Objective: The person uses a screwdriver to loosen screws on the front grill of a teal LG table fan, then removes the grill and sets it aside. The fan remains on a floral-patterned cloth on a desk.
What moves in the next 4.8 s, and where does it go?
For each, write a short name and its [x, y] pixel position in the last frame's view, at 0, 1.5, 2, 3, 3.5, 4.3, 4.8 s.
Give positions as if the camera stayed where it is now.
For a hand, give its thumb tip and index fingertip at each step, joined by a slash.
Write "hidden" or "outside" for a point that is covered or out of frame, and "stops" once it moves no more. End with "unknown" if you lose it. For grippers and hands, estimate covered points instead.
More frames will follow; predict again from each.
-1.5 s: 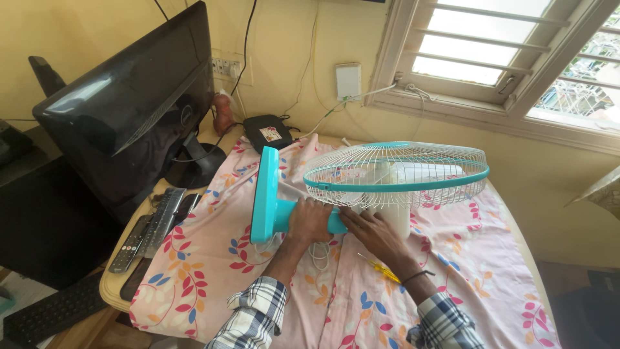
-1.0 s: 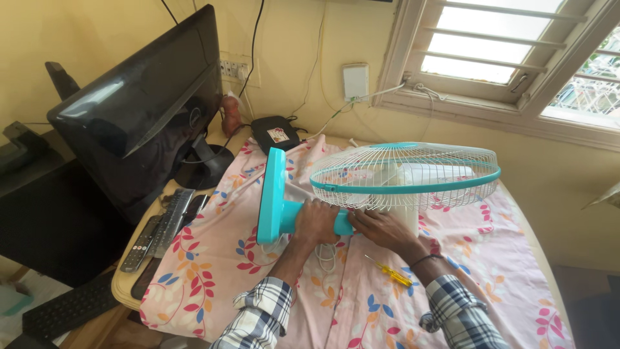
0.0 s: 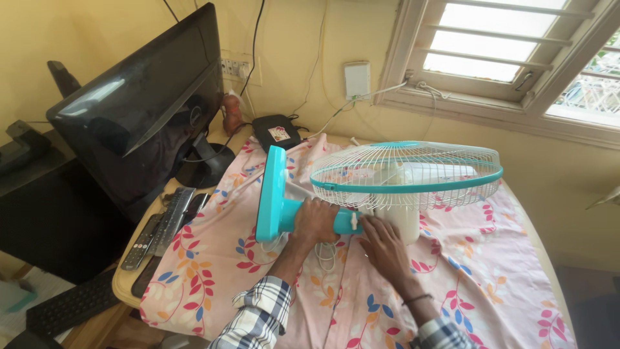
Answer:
teal and white table fan: [371, 199] [371, 197] [374, 194] [379, 194] [384, 193] [370, 174] [369, 180]
left hand: [335, 235]/[332, 214] [320, 263]/[316, 252] [329, 262]/[329, 247] [345, 234]/[343, 208] [346, 232]/[351, 204] [328, 216]/[339, 187] [327, 224]/[341, 191]
right hand: [360, 241]/[363, 216] [379, 238]/[427, 213] [389, 233]/[429, 212] [404, 230]/[440, 224] [412, 237]/[416, 227] [400, 238]/[414, 208] [396, 238]/[408, 208]

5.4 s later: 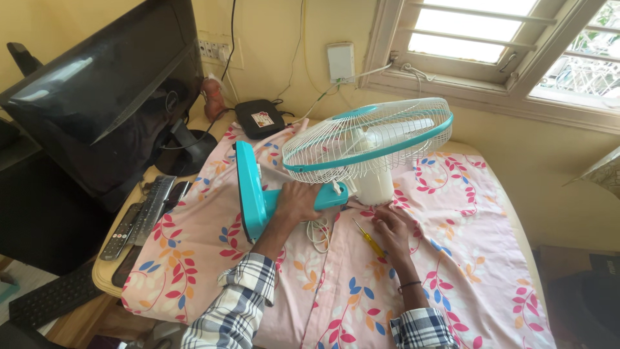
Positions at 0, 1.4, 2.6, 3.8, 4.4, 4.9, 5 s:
teal and white table fan: [349, 172] [348, 172] [350, 173] [370, 180] [347, 175] stops
left hand: [319, 215]/[316, 188] [335, 210]/[324, 188] [332, 217]/[329, 178] [296, 257]/[295, 249] [235, 221]/[253, 217] [243, 225]/[255, 213] [245, 228]/[253, 214]
right hand: [379, 221]/[376, 213] [344, 195]/[327, 182] [380, 209]/[387, 195] [360, 228]/[374, 214] [361, 205]/[351, 201] [347, 191]/[337, 188] [349, 190]/[338, 187]

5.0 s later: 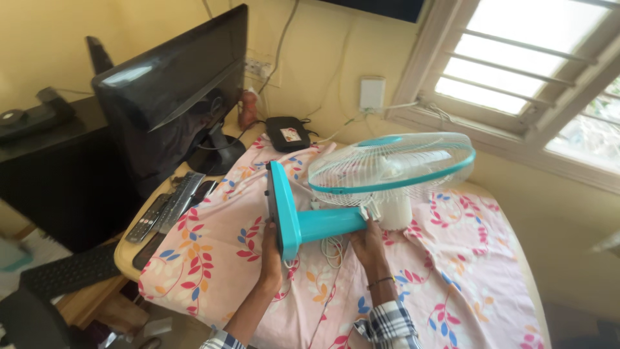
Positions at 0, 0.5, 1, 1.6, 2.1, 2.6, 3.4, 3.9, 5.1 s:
teal and white table fan: [372, 195] [396, 194] [400, 198] [397, 200] [401, 200] [408, 197] [409, 202] stops
left hand: [270, 228]/[278, 217] [287, 222]/[294, 209] [294, 226]/[297, 214] [293, 222]/[295, 214] [296, 222]/[298, 210] [310, 229]/[309, 217] [311, 265]/[312, 260] [315, 269]/[309, 261] [306, 251]/[308, 241]
right hand: [369, 210]/[359, 205] [392, 214]/[382, 209] [395, 215]/[384, 213] [397, 217]/[378, 210] [406, 220]/[381, 208] [418, 218]/[390, 207] [414, 218]/[388, 209] [412, 219]/[387, 210] [405, 232]/[398, 231]

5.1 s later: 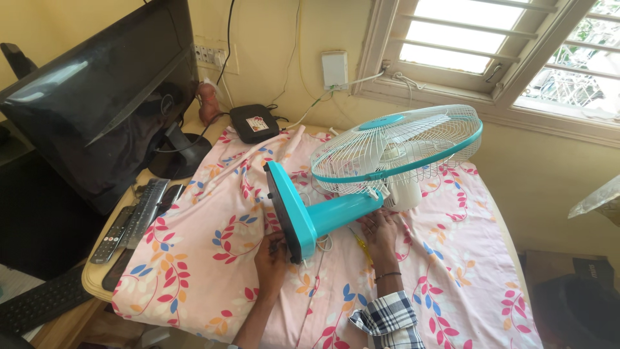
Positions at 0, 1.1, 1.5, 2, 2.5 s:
right hand: [380, 211]/[374, 210] [374, 215]/[374, 213] [375, 214]/[375, 213] [378, 211]/[374, 212] [398, 209]/[373, 208]

